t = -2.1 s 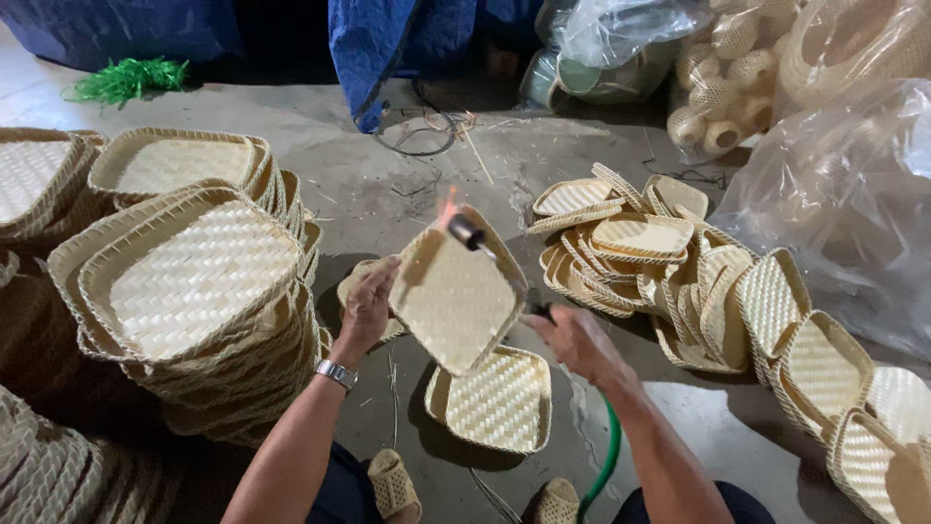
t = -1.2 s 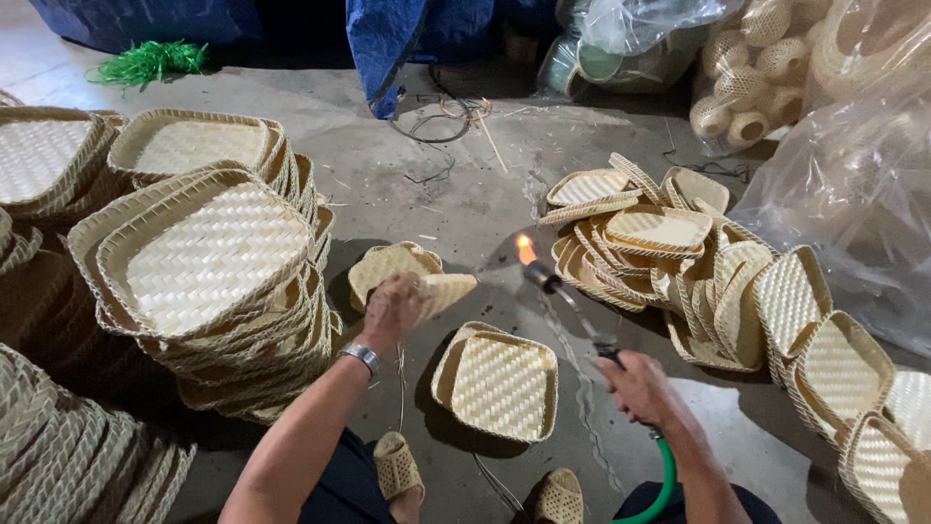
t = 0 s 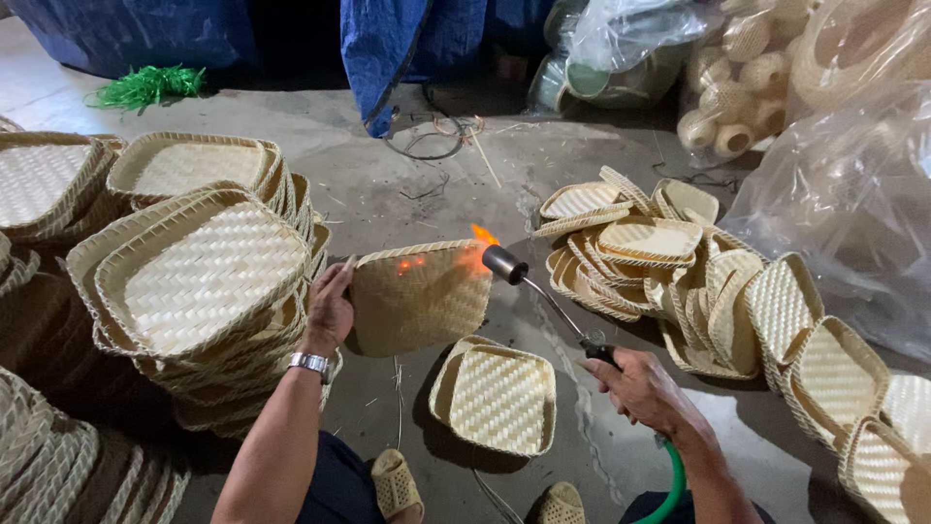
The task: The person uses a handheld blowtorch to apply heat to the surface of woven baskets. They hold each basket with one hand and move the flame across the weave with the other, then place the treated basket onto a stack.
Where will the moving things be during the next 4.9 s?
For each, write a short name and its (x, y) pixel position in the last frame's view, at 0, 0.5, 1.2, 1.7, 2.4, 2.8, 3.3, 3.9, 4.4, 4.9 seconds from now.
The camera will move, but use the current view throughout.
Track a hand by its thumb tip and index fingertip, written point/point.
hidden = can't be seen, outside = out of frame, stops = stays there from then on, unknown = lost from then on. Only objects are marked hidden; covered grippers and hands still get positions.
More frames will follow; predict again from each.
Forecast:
blowtorch with green hose: (554, 306) (564, 307) (588, 322) (544, 367) (565, 314) (534, 312) (509, 304) (500, 340) (517, 360) (533, 360)
small square woven basket: (419, 298) (413, 280) (420, 256) (422, 242) (432, 264) (439, 276) (442, 297) (417, 317) (401, 306) (404, 289)
left hand: (348, 267)/(353, 271) (323, 262)/(331, 260) (322, 258)/(335, 254) (332, 262)/(343, 253) (346, 254)/(354, 256) (365, 256)/(379, 256) (356, 256)/(407, 262) (370, 260)/(399, 259) (369, 258)/(370, 252) (359, 257)/(362, 246)
right hand: (590, 361)/(597, 384) (603, 362)/(619, 391) (625, 380)/(642, 411) (594, 409)/(596, 423) (592, 369)/(603, 393) (572, 355)/(573, 367) (540, 347)/(557, 358) (543, 378)/(543, 381) (568, 398)/(578, 414) (585, 398)/(601, 417)

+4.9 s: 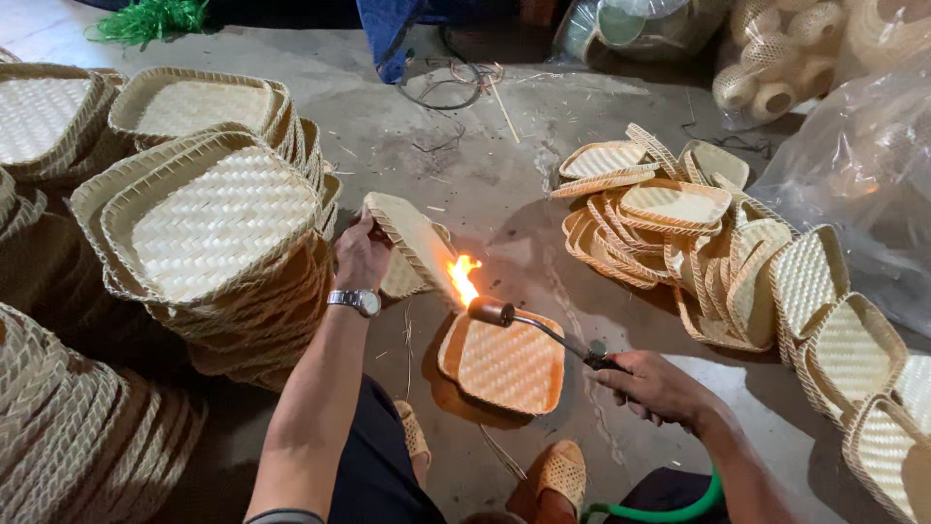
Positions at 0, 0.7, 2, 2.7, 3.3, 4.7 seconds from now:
blowtorch with green hose: (547, 332) (635, 276) (662, 259) (704, 258) (704, 275) (647, 267)
small square woven basket: (416, 250) (397, 235) (387, 250) (387, 250) (380, 246) (388, 255)
left hand: (370, 215)/(374, 204) (458, 246)/(460, 241) (710, 483)/(755, 484) (395, 275)/(380, 293) (373, 283)/(376, 290) (470, 358)/(463, 340)
right hand: (599, 374)/(614, 393) (656, 329)/(662, 360) (668, 310)/(672, 336) (698, 316)/(699, 344) (700, 339)/(713, 360) (655, 326)/(663, 347)

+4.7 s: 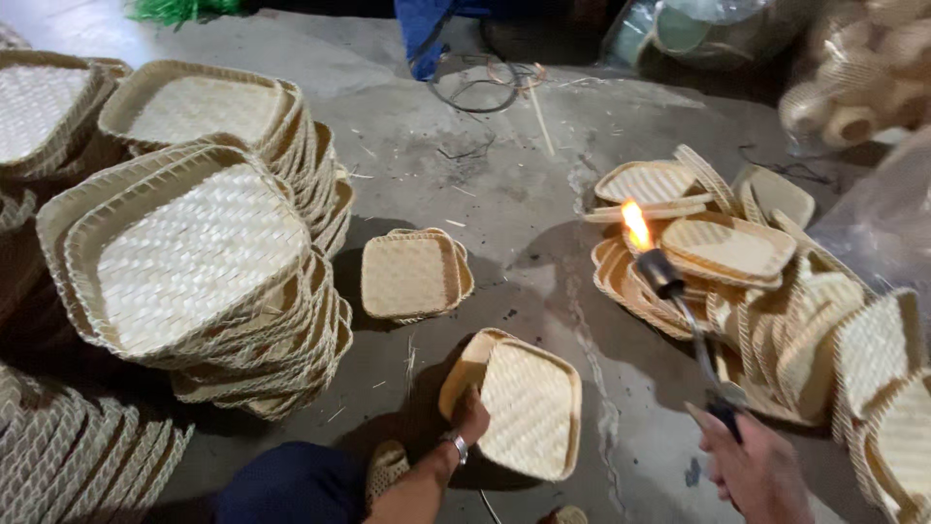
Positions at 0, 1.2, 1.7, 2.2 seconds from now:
blowtorch with green hose: (698, 342) (646, 380) (638, 378) (626, 385)
small square woven basket: (525, 408) (492, 308) (494, 290) (493, 272)
left hand: (482, 397)/(477, 376) (420, 294)/(432, 276) (416, 289)/(422, 268) (412, 283)/(419, 258)
right hand: (700, 416)/(707, 440) (661, 445)/(676, 477) (655, 442)/(671, 475) (642, 435)/(657, 458)

